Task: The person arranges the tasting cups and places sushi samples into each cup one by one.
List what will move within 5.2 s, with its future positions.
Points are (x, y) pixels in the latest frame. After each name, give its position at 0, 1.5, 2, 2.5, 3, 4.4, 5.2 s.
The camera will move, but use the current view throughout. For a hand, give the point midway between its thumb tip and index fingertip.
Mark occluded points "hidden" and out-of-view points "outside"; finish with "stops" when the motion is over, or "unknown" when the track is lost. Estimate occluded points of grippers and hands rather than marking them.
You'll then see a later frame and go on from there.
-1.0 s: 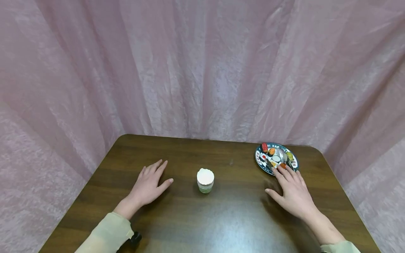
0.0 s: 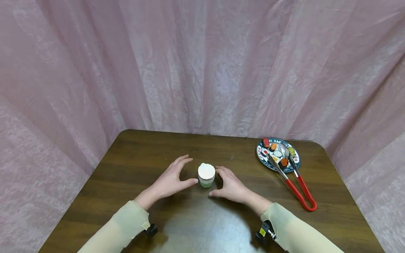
green paper tasting cup: (206, 172) (207, 173) (207, 172) (206, 172) (206, 171) (173, 150) (172, 144)
left hand: (193, 168) (206, 172) (206, 171) unknown

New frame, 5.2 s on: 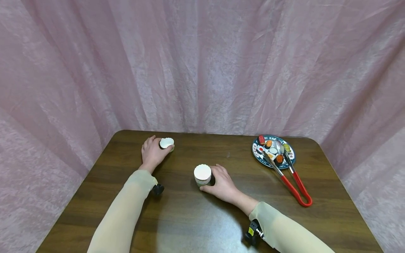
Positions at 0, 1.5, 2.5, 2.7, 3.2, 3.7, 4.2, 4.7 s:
left hand: (166, 143) (173, 134) (197, 165) (200, 170) (203, 173) stops

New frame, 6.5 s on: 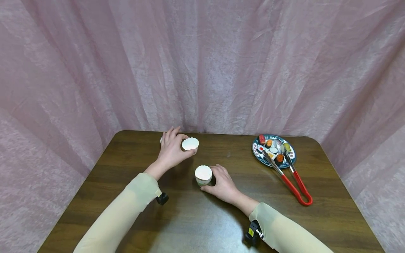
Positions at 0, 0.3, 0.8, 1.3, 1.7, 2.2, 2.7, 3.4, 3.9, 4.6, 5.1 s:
left hand: (190, 145) (193, 144) (192, 143) (192, 143) (190, 141) (189, 141) (188, 138) (184, 126) (191, 130) (199, 155) (198, 168)

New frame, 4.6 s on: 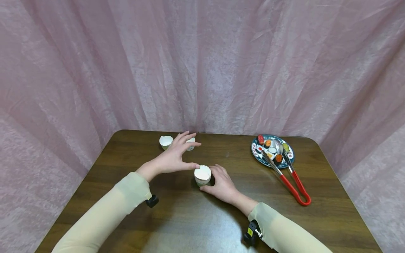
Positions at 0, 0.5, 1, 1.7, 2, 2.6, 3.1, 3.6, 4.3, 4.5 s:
left hand: (198, 155) (198, 168) (199, 172) stops

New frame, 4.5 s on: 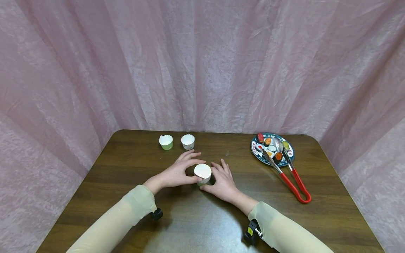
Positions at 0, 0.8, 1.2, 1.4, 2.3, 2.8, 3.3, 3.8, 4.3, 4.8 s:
peach patterned paper tasting cup: (202, 173) (202, 172) (203, 172) (202, 171) (202, 171) (201, 171) (201, 171) (201, 171) (201, 171) (200, 163)
left hand: (201, 171) (201, 170) (201, 170) (201, 169) (201, 169) (201, 170) (200, 170) (200, 170) (201, 170) (199, 162)

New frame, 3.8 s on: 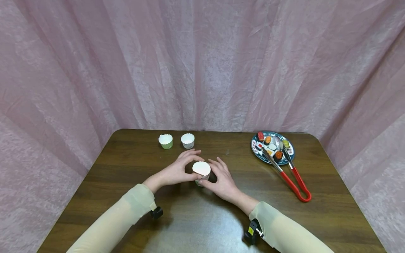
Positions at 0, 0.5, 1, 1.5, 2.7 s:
peach patterned paper tasting cup: (201, 170) (201, 170) (200, 162) (200, 143) (212, 141)
left hand: (201, 169) (201, 169) (199, 161) (199, 143) (211, 140)

